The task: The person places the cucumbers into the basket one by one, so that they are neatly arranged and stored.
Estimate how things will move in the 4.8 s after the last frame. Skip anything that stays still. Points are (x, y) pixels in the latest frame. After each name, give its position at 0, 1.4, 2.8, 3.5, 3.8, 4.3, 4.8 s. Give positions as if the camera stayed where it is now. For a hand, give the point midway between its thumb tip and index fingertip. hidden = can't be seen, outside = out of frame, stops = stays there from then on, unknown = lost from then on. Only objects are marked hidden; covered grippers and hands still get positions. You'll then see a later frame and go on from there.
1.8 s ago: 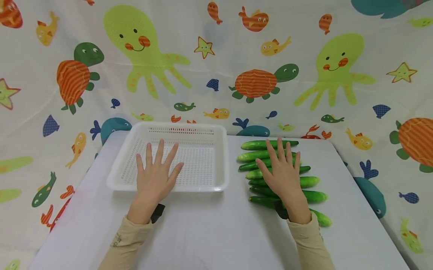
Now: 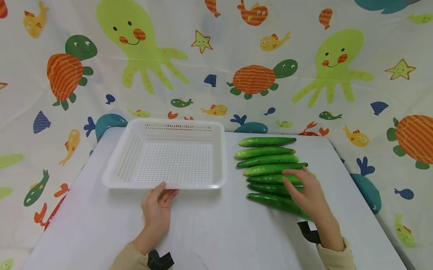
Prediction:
green cucumber: (285, 204) (286, 205) (286, 205) (289, 207) (290, 203) (288, 192) (283, 180)
left hand: (160, 184) (159, 178) (165, 180) stops
right hand: (281, 177) (304, 214) (306, 216) (310, 214) (312, 212) (310, 201) (309, 189)

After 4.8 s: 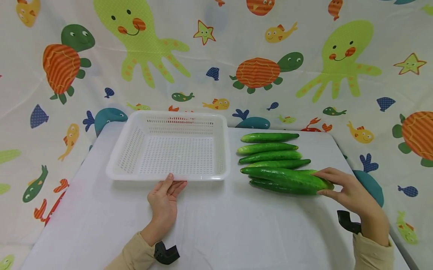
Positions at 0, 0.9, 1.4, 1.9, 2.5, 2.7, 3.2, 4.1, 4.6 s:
green cucumber: (287, 178) (256, 146) (229, 125) (203, 114) (180, 118) (178, 121) (176, 130) (178, 137) (180, 139)
right hand: (313, 186) (281, 154) (252, 133) (226, 118) (200, 119) (196, 122) (191, 131) (195, 142) (192, 130)

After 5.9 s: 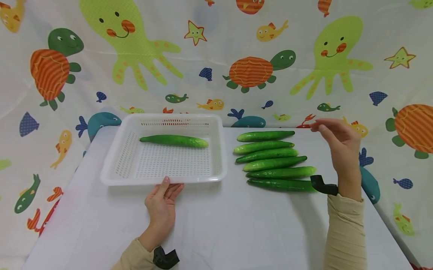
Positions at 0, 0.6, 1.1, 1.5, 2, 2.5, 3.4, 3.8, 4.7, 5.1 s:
green cucumber: (286, 184) (286, 184) (286, 184) (286, 185) (286, 185) (286, 185) (284, 176) (278, 171) (269, 148) (255, 137)
right hand: (317, 124) (333, 160) (316, 179) (311, 187) (309, 187) (309, 188) (308, 182) (303, 175) (295, 151) (282, 139)

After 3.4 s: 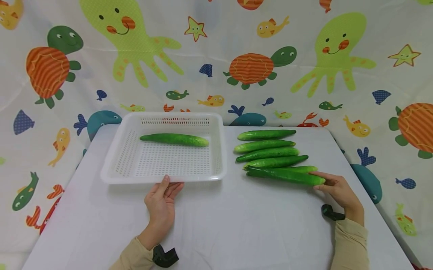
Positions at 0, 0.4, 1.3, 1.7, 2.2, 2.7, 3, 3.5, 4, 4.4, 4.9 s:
green cucumber: (285, 175) (279, 170) (269, 146) (255, 135) (227, 125) (201, 131) (188, 133) (171, 135) (171, 137) (174, 146) (174, 146)
right hand: (310, 181) (304, 175) (296, 150) (283, 138) (256, 126) (221, 126) (201, 126) (182, 128) (183, 134) (196, 145) (196, 145)

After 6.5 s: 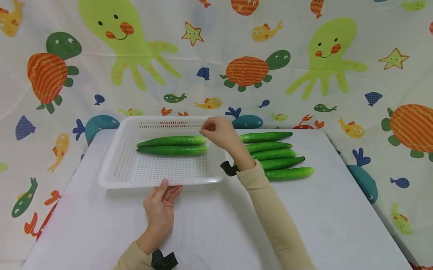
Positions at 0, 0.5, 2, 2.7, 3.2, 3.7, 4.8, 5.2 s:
green cucumber: (280, 175) (280, 175) (280, 175) (276, 173) (277, 175) (277, 176) (276, 171) (275, 164)
right hand: (197, 132) (228, 122) (306, 162) (298, 174) (298, 177) (300, 179) (299, 175) (301, 169)

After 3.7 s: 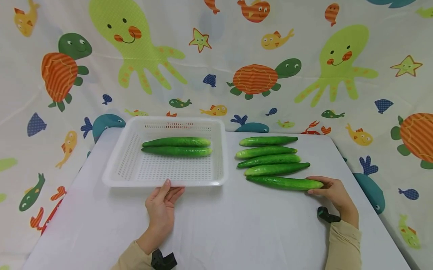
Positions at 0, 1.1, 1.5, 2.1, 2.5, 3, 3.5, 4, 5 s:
green cucumber: (284, 183) (283, 178) (283, 171) (274, 161) (266, 155) (253, 149) (230, 139) (205, 131) (173, 141)
right hand: (306, 185) (305, 181) (307, 175) (298, 167) (291, 162) (278, 155) (257, 142) (228, 129) (183, 134)

